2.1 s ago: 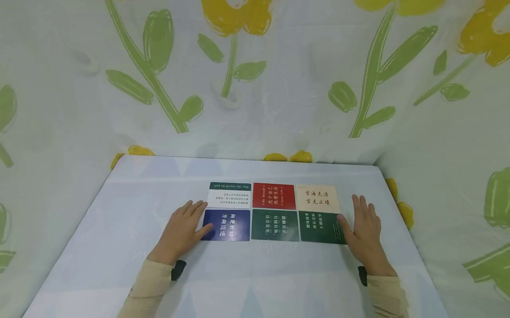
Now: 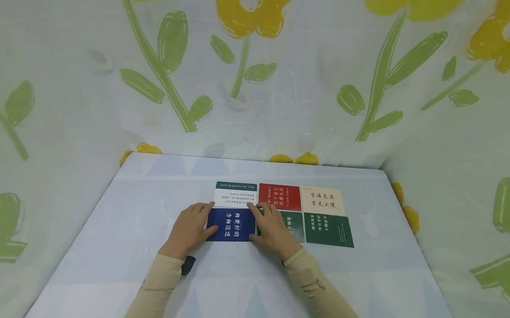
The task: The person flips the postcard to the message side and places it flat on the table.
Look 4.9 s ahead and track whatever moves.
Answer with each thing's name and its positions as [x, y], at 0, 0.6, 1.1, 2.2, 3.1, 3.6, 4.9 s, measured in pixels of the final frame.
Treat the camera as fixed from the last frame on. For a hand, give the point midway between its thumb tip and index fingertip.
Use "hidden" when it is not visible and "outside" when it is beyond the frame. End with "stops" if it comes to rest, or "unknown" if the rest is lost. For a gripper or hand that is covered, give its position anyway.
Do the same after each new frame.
left hand: [213, 217] [209, 220] [208, 226] [208, 238] [211, 236] [211, 232] [211, 229]
right hand: [247, 221] [245, 220] [250, 231] [248, 242] [249, 238] [248, 235] [252, 237]

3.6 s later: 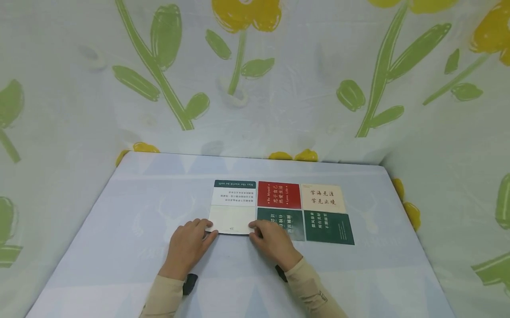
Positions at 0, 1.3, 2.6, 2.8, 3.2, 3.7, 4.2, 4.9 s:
left hand: [210, 232] [210, 229] [252, 220] [257, 219] [262, 219] [264, 221] [263, 221] [264, 216]
right hand: [248, 234] [252, 237] [292, 227] [296, 226] [301, 226] [298, 224] stops

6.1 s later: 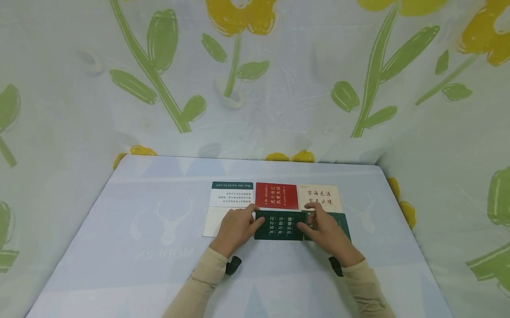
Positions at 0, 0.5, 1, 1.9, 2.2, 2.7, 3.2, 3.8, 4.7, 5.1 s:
left hand: [260, 217] [260, 219] [259, 220] [261, 223] [263, 223] [264, 225] [263, 227] [262, 233] stops
right hand: [300, 218] [299, 222] [300, 224] [301, 225] [302, 224] [303, 225] [301, 229] [300, 234] stops

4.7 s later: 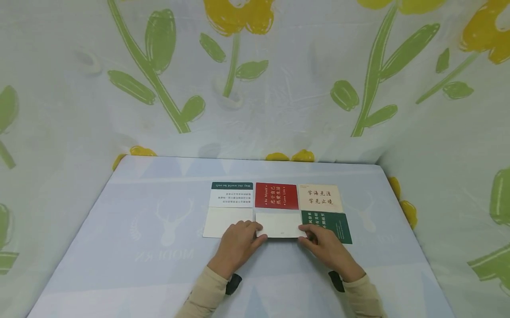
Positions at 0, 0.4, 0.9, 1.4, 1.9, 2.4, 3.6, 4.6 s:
left hand: [262, 235] [261, 233] [261, 233] [260, 235] [260, 235] [261, 235] [261, 230] [297, 222]
right hand: [298, 237] [297, 235] [296, 235] [295, 237] [295, 236] [295, 238] [304, 232] [351, 226]

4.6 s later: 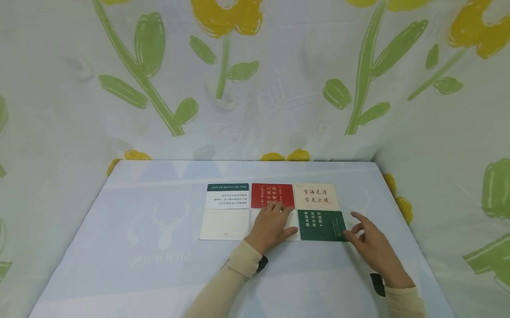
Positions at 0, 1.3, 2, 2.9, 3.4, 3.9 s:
left hand: [293, 221] [305, 223] [304, 224] [306, 223] [304, 213] [308, 216]

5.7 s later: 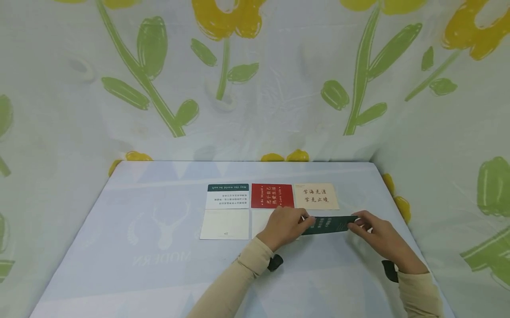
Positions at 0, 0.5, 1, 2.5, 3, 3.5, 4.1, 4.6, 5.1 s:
left hand: [311, 222] [314, 222] [314, 224] [310, 235] [310, 237] [309, 233] stops
right hand: [350, 223] [351, 221] [350, 224] [343, 236] [342, 236] [341, 234] stops

